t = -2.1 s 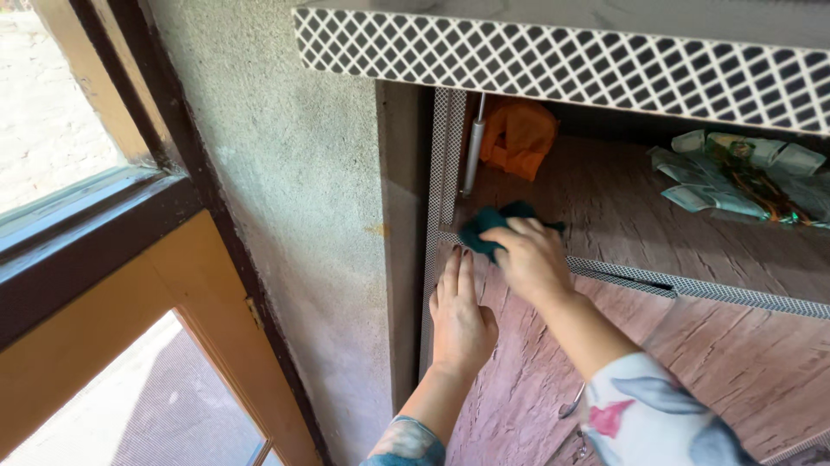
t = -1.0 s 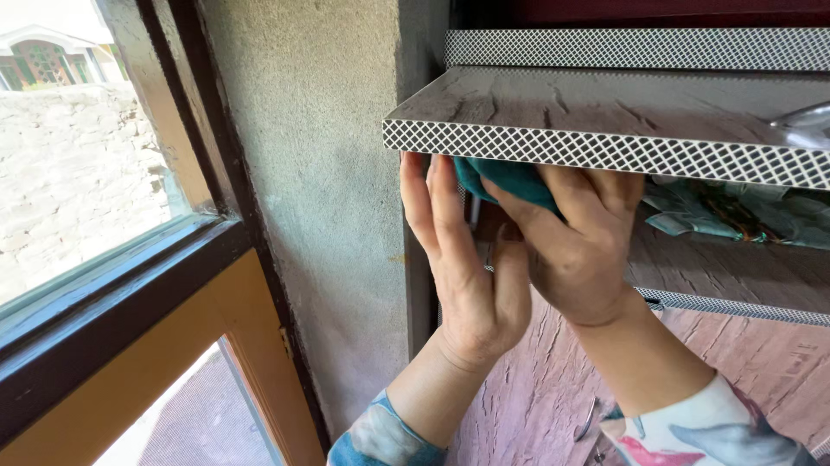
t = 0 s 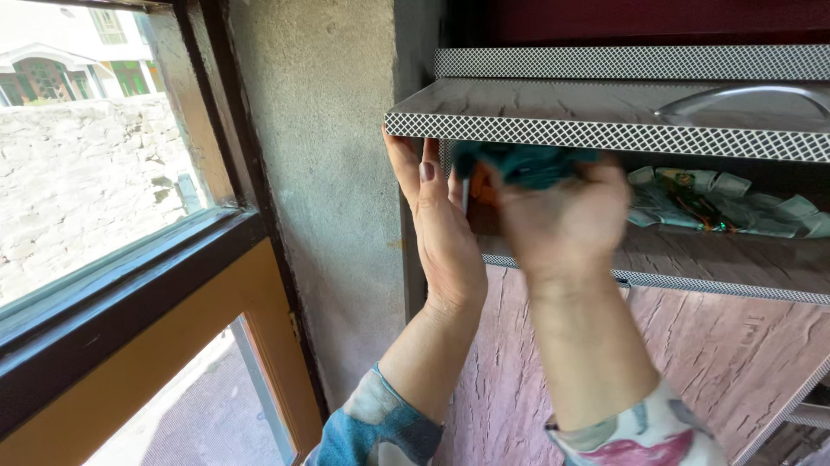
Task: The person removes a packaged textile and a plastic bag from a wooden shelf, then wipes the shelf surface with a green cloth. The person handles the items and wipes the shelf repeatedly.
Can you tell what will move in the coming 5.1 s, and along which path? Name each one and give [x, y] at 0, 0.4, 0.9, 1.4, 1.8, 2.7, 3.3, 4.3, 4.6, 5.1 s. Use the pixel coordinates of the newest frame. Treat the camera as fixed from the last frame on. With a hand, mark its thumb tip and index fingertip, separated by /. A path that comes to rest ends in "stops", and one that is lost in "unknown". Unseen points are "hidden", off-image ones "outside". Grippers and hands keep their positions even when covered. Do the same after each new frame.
green cloth: [529, 164] outside outside outside outside outside outside hidden outside outside
left hand: [425, 162]/[384, 124] [476, 170]/[442, 125] [687, 197]/[633, 139] outside outside outside outside outside outside outside
right hand: [586, 158]/[556, 117] outside outside outside outside outside outside unknown

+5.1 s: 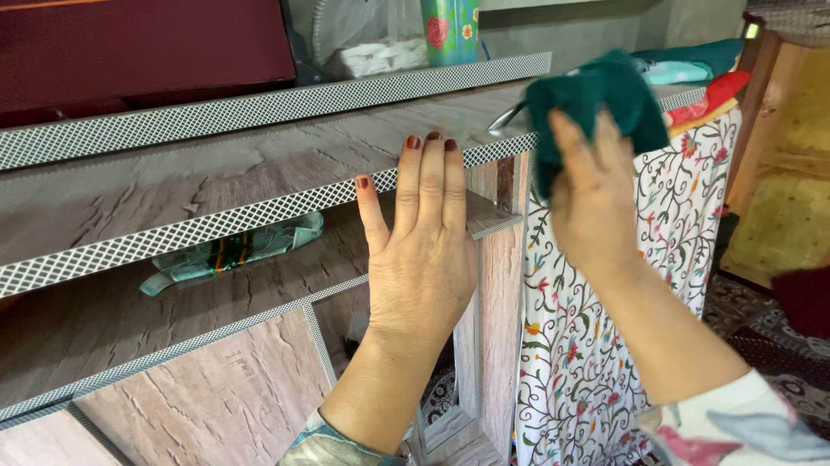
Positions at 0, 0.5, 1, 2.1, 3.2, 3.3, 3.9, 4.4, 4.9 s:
green cloth: [597, 110] [681, 72] [665, 85] [545, 195] [538, 196] [540, 194] [542, 202] [532, 204] hidden
left hand: [452, 221]/[445, 145] [479, 204]/[471, 139] [534, 190]/[530, 133] [544, 257]/[523, 222] [554, 230]/[538, 192] [551, 227]/[536, 189] [533, 229]/[520, 193] [497, 257]/[481, 220] [501, 269]/[482, 227]
right hand: [572, 177]/[560, 116] [677, 108]/[666, 74] [647, 129]/[643, 90] [540, 218]/[524, 204] [541, 220]/[524, 205] [538, 214]/[525, 202] [544, 224]/[521, 208] [551, 215]/[525, 195] [550, 200]/[535, 193]

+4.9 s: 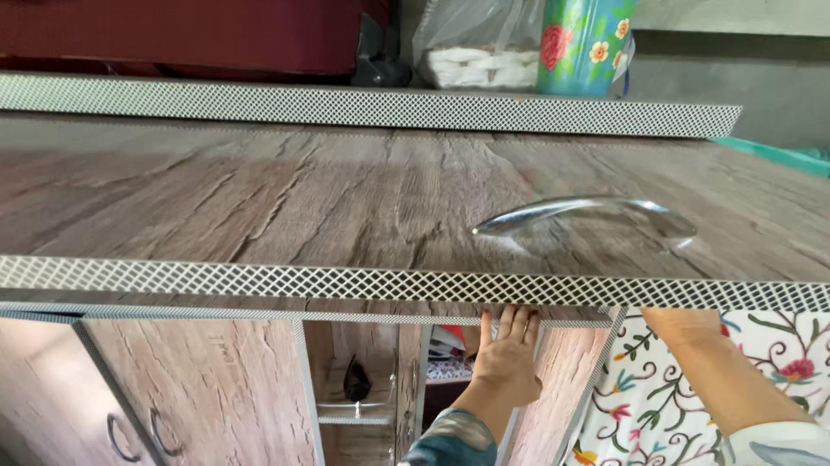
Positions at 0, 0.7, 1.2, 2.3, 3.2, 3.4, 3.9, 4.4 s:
green cloth: hidden hidden hidden [549, 316] [533, 321] [438, 319] [520, 323] [505, 335]
left hand: [533, 377]/[530, 310] [537, 379]/[528, 309] [538, 378]/[528, 308] [470, 362]/[478, 311] [384, 365]/[384, 305] [385, 364]/[380, 305] [381, 371]/[382, 309] [389, 378]/[393, 320]
right hand: [652, 308]/[633, 288] [641, 321]/[627, 302] [643, 317]/[629, 299] [554, 349]/[540, 308] [523, 337]/[519, 296] [424, 352]/[416, 316] [510, 333]/[503, 303] [497, 313]/[500, 302]

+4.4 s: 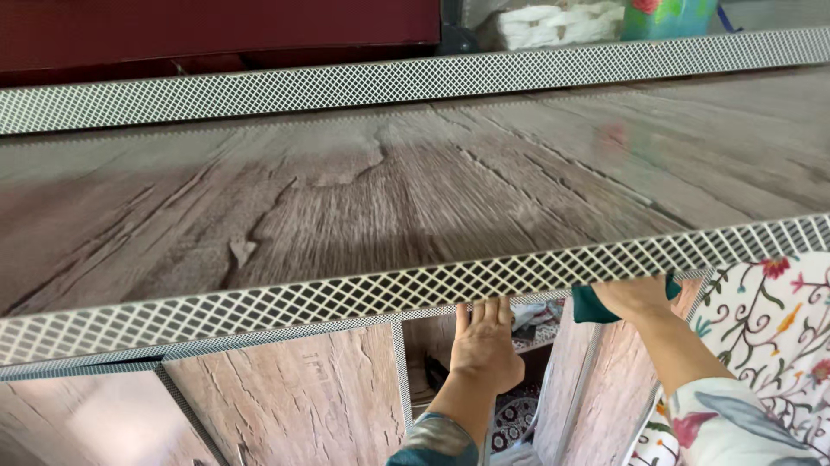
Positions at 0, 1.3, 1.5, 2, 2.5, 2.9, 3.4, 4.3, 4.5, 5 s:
green cloth: [607, 299] [503, 265] [436, 274] [445, 272] [433, 281] [300, 303] [287, 299] [327, 306] [366, 281] [314, 290]
left hand: [510, 353]/[500, 295] [423, 353]/[398, 288] [410, 355]/[394, 290] [269, 375]/[262, 308] [188, 390]/[182, 315] [194, 389]/[188, 314] [198, 384]/[193, 311] [207, 371]/[198, 301] [201, 374]/[194, 302] [133, 377]/[132, 305]
right hand: [598, 278]/[593, 267] [479, 270]/[483, 254] [415, 284]/[419, 268] [415, 274]/[428, 258] [404, 281]/[415, 261] [279, 314]/[292, 291] [259, 309]/[276, 287] [305, 306]/[316, 283] [335, 278]/[352, 259] [287, 288]/[305, 268]

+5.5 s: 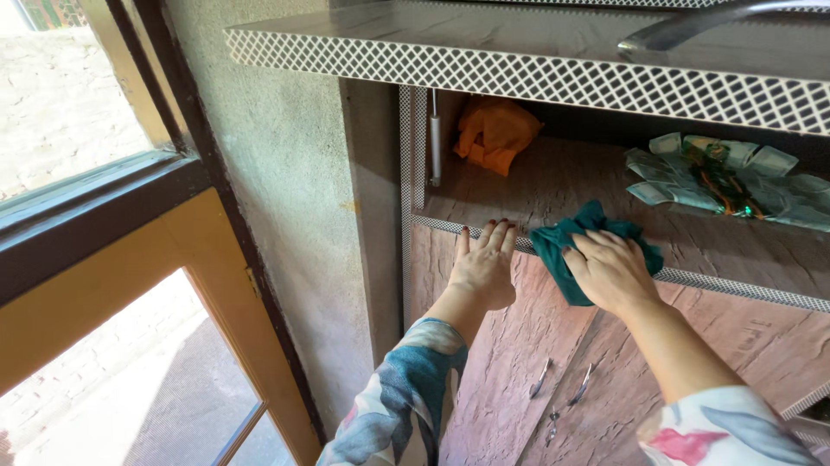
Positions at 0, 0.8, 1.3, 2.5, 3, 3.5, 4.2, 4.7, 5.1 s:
green cloth: [590, 249] [595, 257] [550, 240] [474, 213] [486, 212] [536, 234] [543, 246] [507, 235] [559, 240]
left hand: [500, 282]/[508, 223] [497, 284]/[507, 224] [483, 276]/[492, 222] [425, 268]/[428, 214] [424, 270]/[428, 213] [421, 273]/[428, 215] [419, 273]/[428, 215] [422, 269]/[426, 215] [435, 261]/[434, 207]
right hand: [574, 252]/[578, 235] [573, 249]/[583, 235] [530, 240]/[539, 225] [450, 214]/[460, 201] [466, 204]/[473, 199] [518, 222]/[530, 208] [520, 255]/[528, 229] [493, 243]/[493, 220] [532, 237]/[544, 221]

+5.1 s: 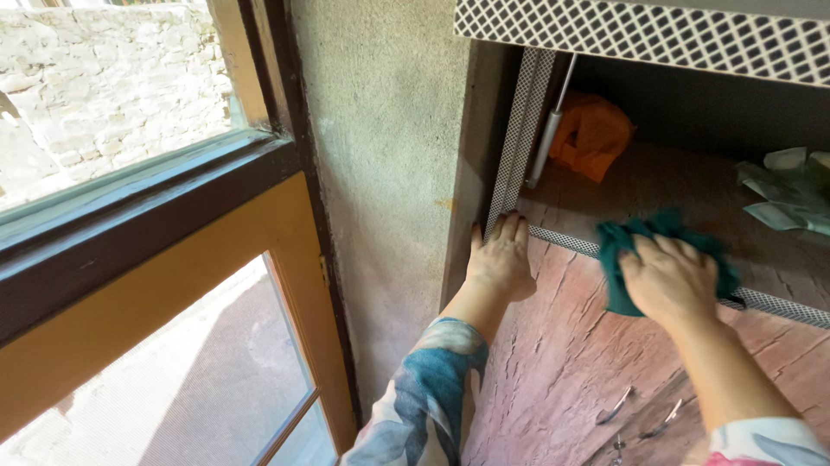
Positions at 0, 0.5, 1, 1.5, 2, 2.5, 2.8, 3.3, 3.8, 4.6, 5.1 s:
green cloth: [659, 259] [798, 304] [746, 299] outside outside outside outside outside outside outside outside
left hand: [520, 270]/[521, 212] [610, 308]/[618, 248] [649, 324]/[653, 261] [755, 356]/[763, 292] [754, 358]/[769, 295] [756, 357]/[774, 294] [764, 358]/[779, 296] [759, 359]/[775, 295] [765, 356]/[781, 295] [778, 350]/[786, 289] outside
right hand: [629, 253]/[639, 236] [771, 295]/[787, 278] [721, 298]/[718, 272] [814, 330]/[815, 308] outside outside outside outside outside outside outside

